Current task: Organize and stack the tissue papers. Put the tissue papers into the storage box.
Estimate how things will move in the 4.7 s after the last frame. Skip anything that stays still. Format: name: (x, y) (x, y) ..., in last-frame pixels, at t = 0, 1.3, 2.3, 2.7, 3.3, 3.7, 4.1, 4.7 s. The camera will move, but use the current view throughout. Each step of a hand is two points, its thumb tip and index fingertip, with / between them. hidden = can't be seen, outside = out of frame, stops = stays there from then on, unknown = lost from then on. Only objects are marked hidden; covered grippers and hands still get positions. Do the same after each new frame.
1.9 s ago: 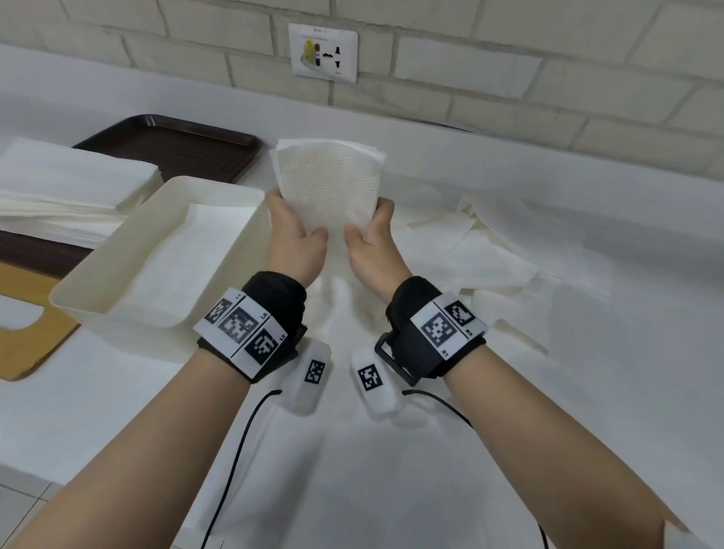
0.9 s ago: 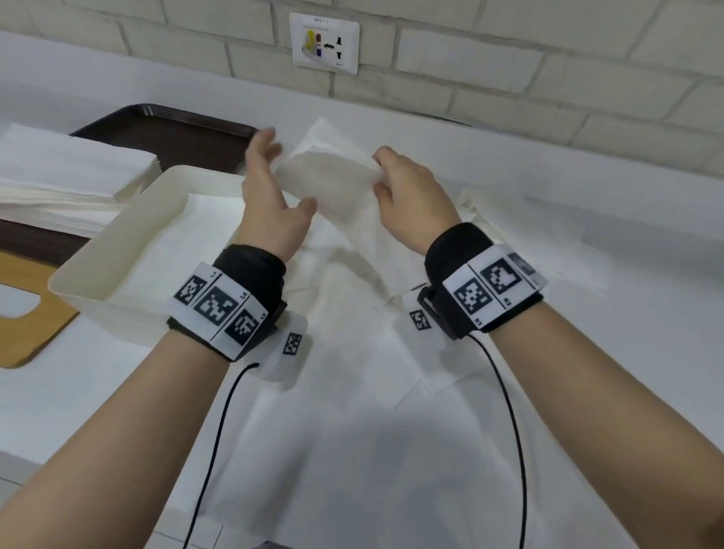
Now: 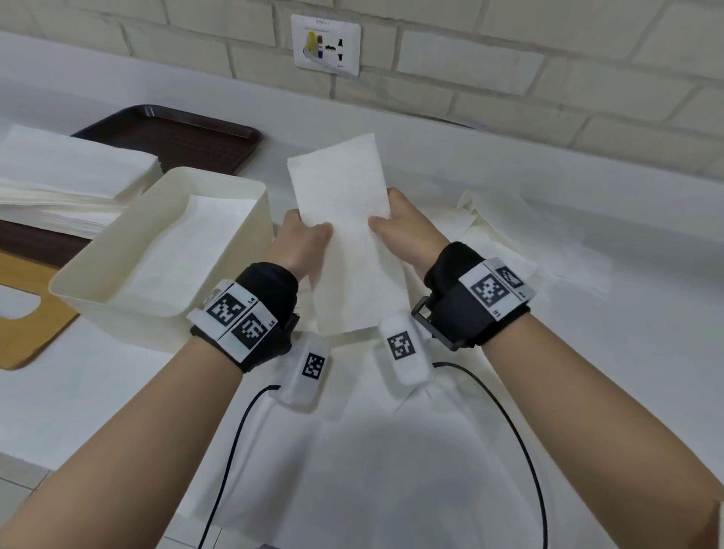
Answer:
stack of white tissue papers: (348, 235) (172, 210) (185, 247) stops
stack of white tissue papers: hidden hidden hidden hidden (316, 289) (357, 229) (391, 211) (382, 231)
left hand: (333, 222)/(318, 221) (142, 235)/(147, 220) (164, 286)/(187, 256) (185, 268)/(203, 280) (292, 272)/(297, 281) (349, 253)/(323, 243) (399, 225)/(375, 197) (349, 203)/(360, 196)
right hand: (375, 219)/(365, 199) (244, 158)/(219, 153) (226, 218)/(219, 215) (248, 183)/(238, 187) (335, 278)/(333, 283) (368, 196)/(365, 196) (413, 163)/(407, 178) (476, 157)/(481, 154)

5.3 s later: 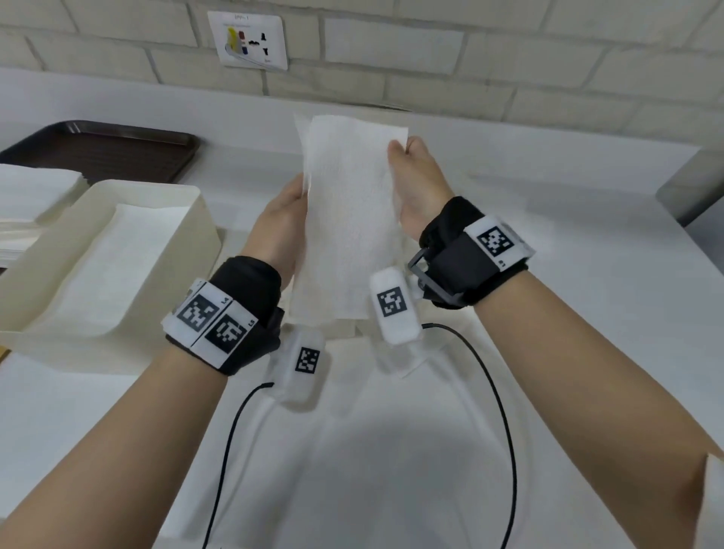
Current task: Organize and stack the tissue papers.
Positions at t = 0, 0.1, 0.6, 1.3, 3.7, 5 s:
stack of white tissue papers: (348, 217) (347, 226) (303, 272) (259, 259) (318, 254) (309, 223)
left hand: (318, 193)/(343, 174) (325, 195)/(351, 195) (278, 248)/(278, 236) (225, 240)/(233, 222) (271, 216)/(278, 216) (260, 186)/(270, 198)
right hand: (392, 142)/(384, 153) (384, 162)/(377, 167) (342, 232)/(345, 222) (368, 261)/(345, 246) (345, 244)/(363, 252) (353, 227)/(327, 184)

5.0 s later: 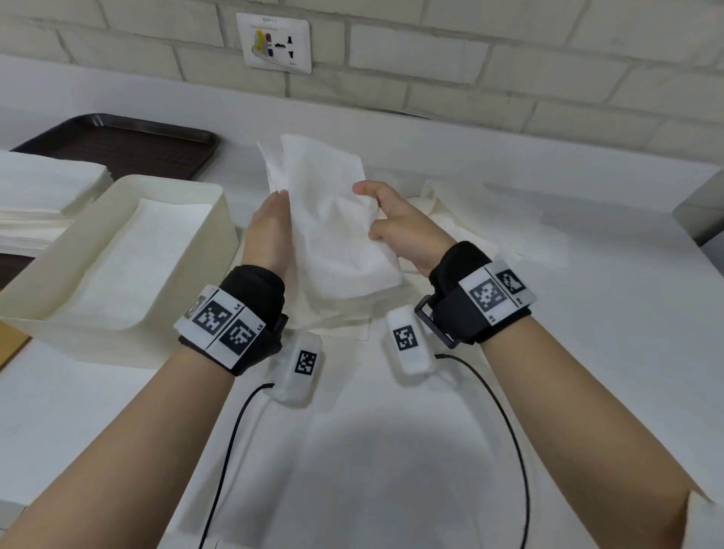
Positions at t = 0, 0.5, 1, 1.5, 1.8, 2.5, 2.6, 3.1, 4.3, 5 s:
stack of white tissue papers: (330, 226) (328, 237) (324, 229) (302, 161) (292, 199) (297, 204) (299, 198) (294, 205) (309, 243) (278, 247)
left hand: (285, 188)/(294, 200) (289, 196)/(305, 208) (327, 234)/(295, 218) (292, 211)/(266, 172) (283, 225)/(252, 174) (292, 224)/(254, 178) (294, 226)/(267, 183) (285, 222)/(267, 190) (301, 237)/(265, 218) (270, 252)/(270, 240)
right hand: (374, 233)/(350, 189) (337, 218)/(360, 198) (341, 222)/(348, 196) (330, 193)/(341, 163) (318, 218)/(321, 193) (324, 221)/(332, 193) (325, 220)/(326, 196) (326, 223)/(325, 199) (357, 230)/(338, 216) (313, 194)/(325, 159)

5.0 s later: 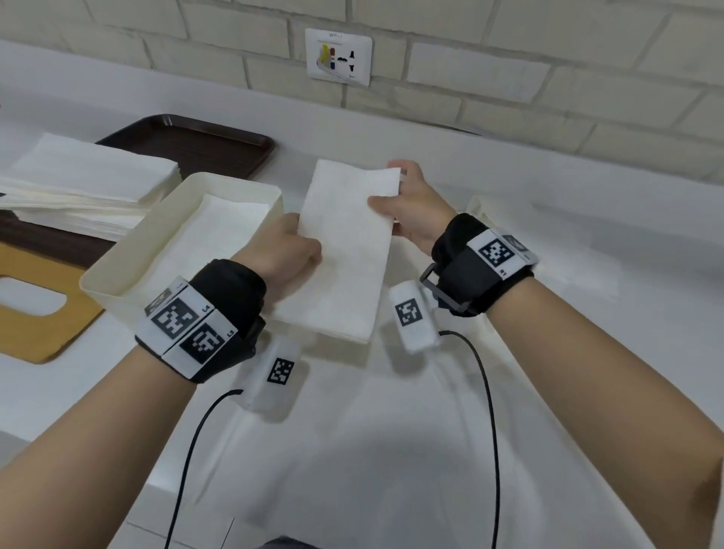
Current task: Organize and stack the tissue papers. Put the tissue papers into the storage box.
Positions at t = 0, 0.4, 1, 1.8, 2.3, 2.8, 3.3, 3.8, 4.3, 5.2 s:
stack of white tissue papers: (340, 249) (264, 230) (201, 242) (214, 250) stops
stack of white tissue papers: hidden hidden hidden hidden (368, 311) (385, 254) (345, 252) (332, 261) (318, 205) (330, 267)
left hand: (326, 254)/(326, 242) (246, 230)/(228, 171) (172, 290)/(181, 261) (217, 243)/(223, 251) (352, 287)/(352, 275) (377, 247)/(372, 245) (314, 214)/(310, 202) (302, 243)/(300, 194) (326, 201)/(326, 179) (301, 224)/(318, 217)
right hand: (370, 201)/(383, 168) (310, 161)/(297, 144) (251, 195)/(231, 182) (278, 198)/(269, 200) (394, 332)/(385, 311) (409, 238)/(407, 249) (382, 245)/(388, 223) (396, 247)/(386, 236) (409, 202)/(406, 208) (426, 293)/(408, 272)

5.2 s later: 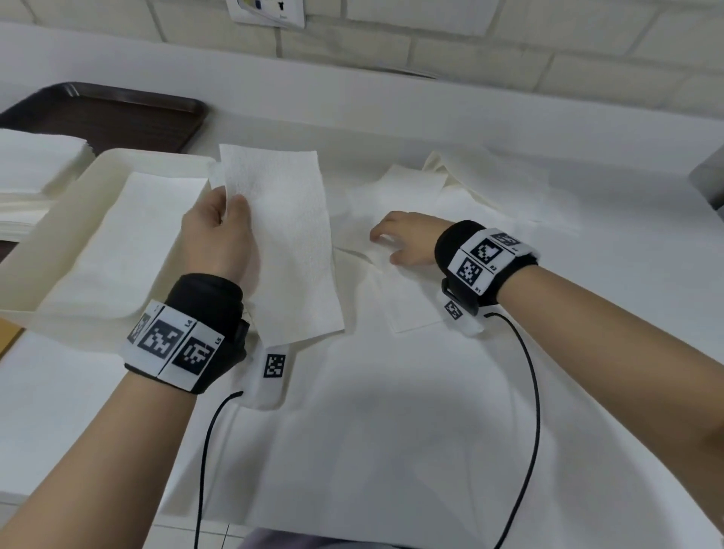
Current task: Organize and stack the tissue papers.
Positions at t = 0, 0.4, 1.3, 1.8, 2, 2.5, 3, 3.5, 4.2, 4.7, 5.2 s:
stack of white tissue papers: (283, 243) (286, 247) (369, 224) (321, 236) (313, 240) (306, 225) (377, 221) (365, 236) (337, 168) (333, 184) (338, 179)
white tissue sheet: hidden hidden (429, 281) (429, 281) (402, 274) (423, 240) hidden hidden hidden hidden hidden
left hand: (240, 198)/(259, 188) (232, 228)/(238, 174) (340, 182)/(345, 177) (286, 198)/(280, 178) (276, 200)/(255, 162) (271, 202)/(297, 173) (338, 137)/(369, 161) (358, 217)/(301, 177) (325, 200)/(278, 145) (321, 198)/(284, 154) (309, 204)/(300, 175)
right hand: (392, 257)/(371, 238) (378, 229)/(374, 231) (408, 150)/(400, 153) (431, 322)/(405, 283) (442, 297)/(409, 286) (416, 235)/(409, 209) (407, 157)/(403, 137) (382, 206)/(388, 186) (362, 189)/(372, 165) (355, 196)/(367, 171) (362, 212)/(369, 179)

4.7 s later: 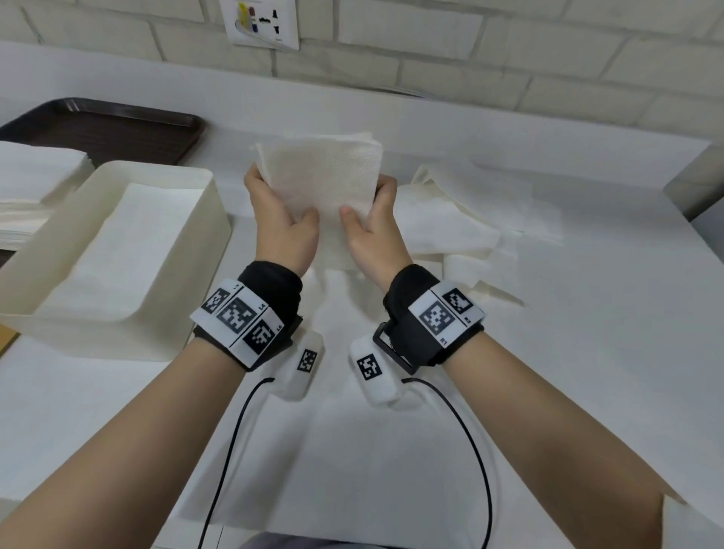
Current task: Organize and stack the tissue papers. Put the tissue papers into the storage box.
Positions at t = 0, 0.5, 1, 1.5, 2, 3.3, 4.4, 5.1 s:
stack of white tissue papers: (324, 195) (329, 190) (329, 205) (332, 240) (321, 215) (120, 239) (164, 204) hidden
left hand: (313, 207)/(278, 167) (302, 213)/(293, 186) (294, 209)/(288, 178) (306, 243)/(297, 222) (303, 217)/(288, 211) (98, 268)/(96, 235) (183, 200)/(190, 198) (478, 306)/(464, 281)
right hand: (345, 206)/(357, 182) (352, 221)/(359, 190) (394, 194)/(362, 174) (378, 224)/(352, 207) (340, 201)/(343, 185) (173, 166)/(145, 169) (243, 212)/(231, 198) (511, 312)/(501, 290)

